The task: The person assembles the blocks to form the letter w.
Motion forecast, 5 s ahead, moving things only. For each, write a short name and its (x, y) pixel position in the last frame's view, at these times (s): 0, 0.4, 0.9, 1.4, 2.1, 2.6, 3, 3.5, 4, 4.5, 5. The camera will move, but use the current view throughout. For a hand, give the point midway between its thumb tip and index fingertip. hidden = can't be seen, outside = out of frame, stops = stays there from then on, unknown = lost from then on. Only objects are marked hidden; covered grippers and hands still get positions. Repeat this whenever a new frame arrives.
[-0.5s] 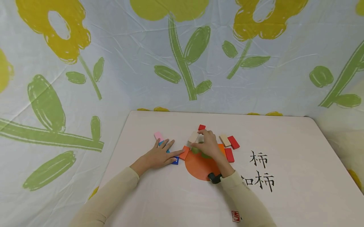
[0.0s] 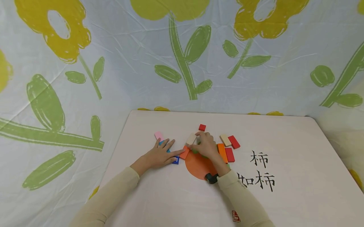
right hand: (193, 141) (193, 142) (193, 142) (193, 140) (194, 140) (194, 140) (193, 140) (198, 133) (206, 125) (205, 126) (206, 128)

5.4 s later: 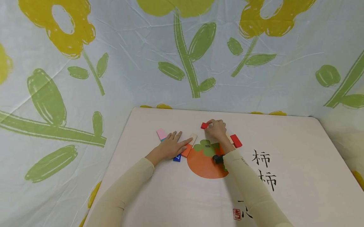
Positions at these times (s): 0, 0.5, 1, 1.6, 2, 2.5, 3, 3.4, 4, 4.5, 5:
small red square block: (204, 125) (202, 128) (201, 132) stops
right hand: (208, 127) (206, 129) (204, 132) (204, 134) (203, 134) (204, 134) (203, 134) (203, 134) (208, 132) (221, 135) (230, 141)

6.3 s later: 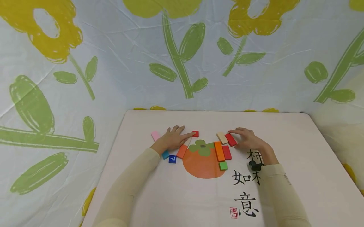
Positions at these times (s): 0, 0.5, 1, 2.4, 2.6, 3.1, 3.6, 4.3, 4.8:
red rectangular block: (231, 139) (231, 139) (232, 139) (204, 141) stops
right hand: (234, 139) (233, 140) (234, 140) (207, 142) (206, 143) (206, 142) (206, 142) (206, 141) (215, 139)

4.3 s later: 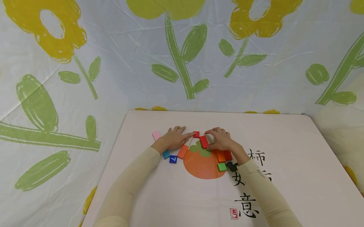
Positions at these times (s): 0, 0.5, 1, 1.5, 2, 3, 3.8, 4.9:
natural wood rectangular block: (222, 138) (222, 138) (222, 138) (224, 138) (224, 138) (215, 147) (210, 153) (210, 154)
left hand: (192, 137) (197, 140) (202, 147) (202, 149) unknown
right hand: (207, 141) (215, 140) (228, 137) (227, 138) (226, 139) (218, 148) (213, 154) (215, 156)

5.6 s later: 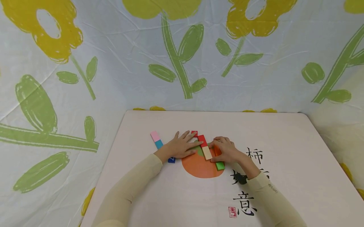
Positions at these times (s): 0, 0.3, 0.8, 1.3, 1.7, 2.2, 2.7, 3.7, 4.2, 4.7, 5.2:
right hand: (211, 155) (212, 155) (212, 153) (223, 155) (223, 165) (221, 167) (217, 165) (218, 164) stops

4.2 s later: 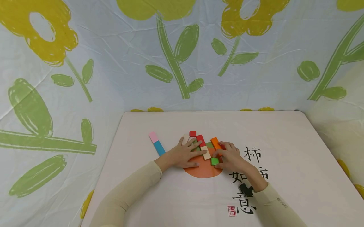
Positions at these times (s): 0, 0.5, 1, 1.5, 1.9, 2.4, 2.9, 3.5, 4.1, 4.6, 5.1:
long orange block: (217, 145) (217, 145) (217, 145) (217, 145) (217, 145) (217, 146) (219, 146) (224, 146) (223, 148) stops
right hand: (216, 164) (216, 164) (217, 162) (226, 152) (225, 147) (220, 146) (220, 147) (227, 147) (226, 149) stops

